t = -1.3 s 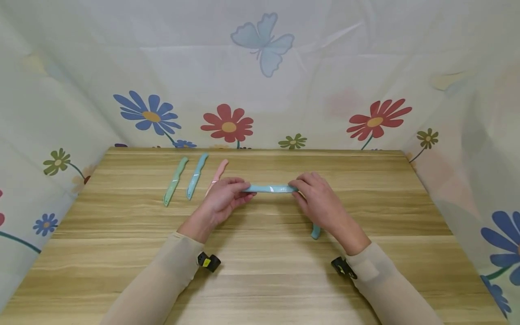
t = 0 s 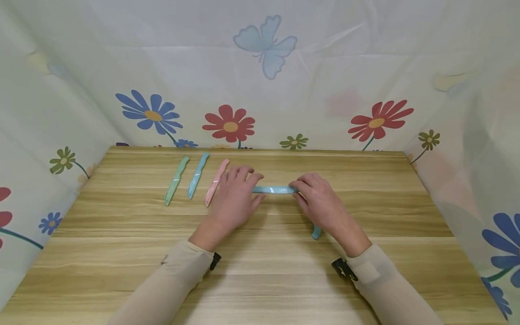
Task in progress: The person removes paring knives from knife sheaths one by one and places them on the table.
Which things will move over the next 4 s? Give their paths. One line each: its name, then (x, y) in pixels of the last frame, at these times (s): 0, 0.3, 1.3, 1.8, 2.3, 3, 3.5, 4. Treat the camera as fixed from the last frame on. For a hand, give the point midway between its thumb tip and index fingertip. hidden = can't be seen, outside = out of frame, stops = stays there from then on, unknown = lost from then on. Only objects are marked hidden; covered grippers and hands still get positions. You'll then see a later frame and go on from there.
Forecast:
blue paring knife with white blade: (263, 190) (266, 190) (267, 190) (268, 193) (271, 200) stops
blue knife sheath: (287, 190) (287, 190) (287, 191) (288, 194) (283, 200) stops
left hand: (259, 187) (261, 189) (259, 192) (259, 195) (263, 199) stops
right hand: (285, 192) (285, 192) (285, 192) (281, 192) (275, 198) stops

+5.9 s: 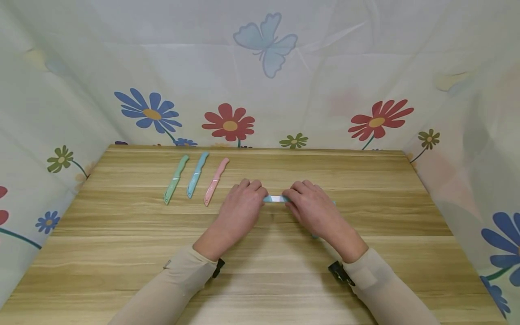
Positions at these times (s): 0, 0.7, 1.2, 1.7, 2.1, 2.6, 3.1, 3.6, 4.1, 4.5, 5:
blue paring knife with white blade: (269, 199) (268, 198) (267, 197) (266, 196) (264, 196) (261, 193) (260, 190) (263, 189) (273, 189) (281, 189) (291, 196)
blue knife sheath: (285, 200) (287, 198) (288, 198) (289, 197) (291, 197) (295, 193) (296, 190) (301, 190) (307, 188) (309, 191) (309, 201)
left hand: (259, 200) (257, 200) (255, 199) (253, 197) (252, 197) (248, 195) (247, 192) (251, 192) (261, 193) (270, 193) (281, 198)
right hand: (279, 199) (280, 199) (281, 199) (282, 198) (283, 197) (288, 194) (290, 191) (293, 189) (296, 185) (299, 187) (300, 193)

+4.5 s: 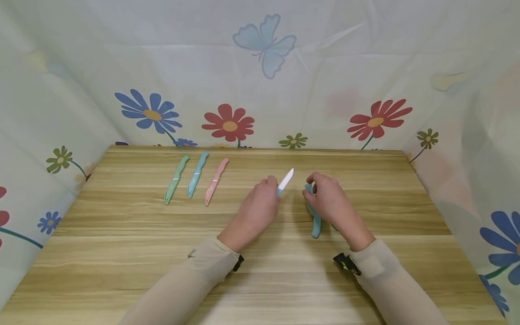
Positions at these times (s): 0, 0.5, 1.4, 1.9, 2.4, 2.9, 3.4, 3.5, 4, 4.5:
blue paring knife with white blade: (280, 189) (291, 194) (301, 194) (301, 191) (301, 191) (301, 194) (295, 211) stops
blue knife sheath: (309, 190) (309, 198) (310, 221) (311, 223) (312, 223) (310, 220) stops
left hand: (270, 193) (281, 198) (290, 202) (291, 201) (291, 201) (290, 202) (285, 201) (284, 199) (273, 190) (257, 180)
right hand: (299, 187) (300, 192) (300, 202) (299, 203) (300, 199) (298, 196) (296, 193) (294, 192) (288, 192) (280, 192)

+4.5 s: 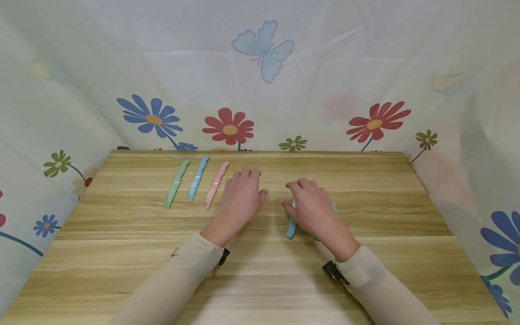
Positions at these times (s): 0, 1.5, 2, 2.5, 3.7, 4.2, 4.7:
pink paring knife with sheath: (217, 184) hidden hidden hidden (227, 190) (231, 191) (234, 189)
left hand: (257, 183) (222, 164) (221, 162) (221, 163) (221, 166) stops
right hand: (279, 194) (265, 200) (263, 200) (261, 199) (243, 200) (234, 201) (238, 199)

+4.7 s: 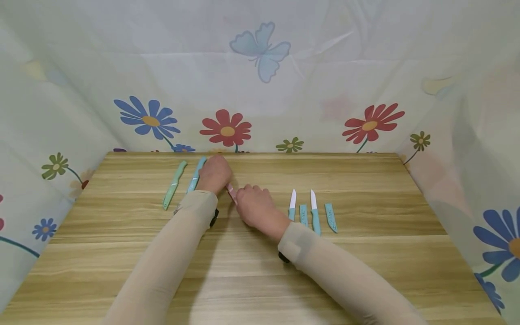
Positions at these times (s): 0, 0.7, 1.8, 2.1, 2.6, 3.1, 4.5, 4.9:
pink paring knife with sheath: (232, 190) (237, 184) (247, 180) (250, 180) (256, 183) (263, 185) (269, 185) (269, 186)
left hand: (220, 171) (222, 168) (228, 159) (229, 160) (230, 165) (235, 171) (243, 180) (241, 175)
right hand: (236, 200) (245, 200) (257, 198) (261, 196) (269, 194) (278, 192) (284, 188) (283, 188)

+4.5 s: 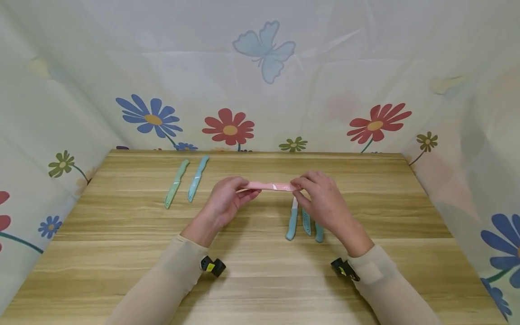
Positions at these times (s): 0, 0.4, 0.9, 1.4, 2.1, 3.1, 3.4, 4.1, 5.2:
pink paring knife with sheath: (271, 186) (272, 187) (272, 187) (272, 188) (273, 189) (276, 196) stops
left hand: (245, 180) (243, 176) (254, 178) (259, 186) (260, 190) (263, 198) stops
right hand: (286, 189) (285, 189) (285, 189) (284, 190) (283, 191) (277, 197) (276, 199) stops

